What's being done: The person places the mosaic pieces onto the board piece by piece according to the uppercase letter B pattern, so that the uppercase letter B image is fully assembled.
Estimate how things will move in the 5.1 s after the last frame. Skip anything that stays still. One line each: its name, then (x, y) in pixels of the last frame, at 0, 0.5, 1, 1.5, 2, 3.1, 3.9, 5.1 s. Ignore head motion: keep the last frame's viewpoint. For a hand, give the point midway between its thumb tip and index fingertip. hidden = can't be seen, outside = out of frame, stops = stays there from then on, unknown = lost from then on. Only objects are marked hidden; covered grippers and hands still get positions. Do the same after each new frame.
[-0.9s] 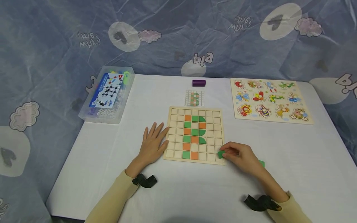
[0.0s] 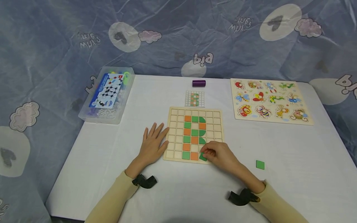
right hand: (206, 155) (206, 154) (208, 156) (208, 156) (208, 154) (271, 155) (266, 159) (264, 166)

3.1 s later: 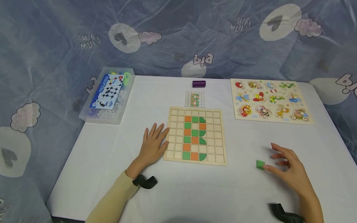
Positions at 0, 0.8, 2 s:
right hand: (271, 155) (267, 159) (265, 166)

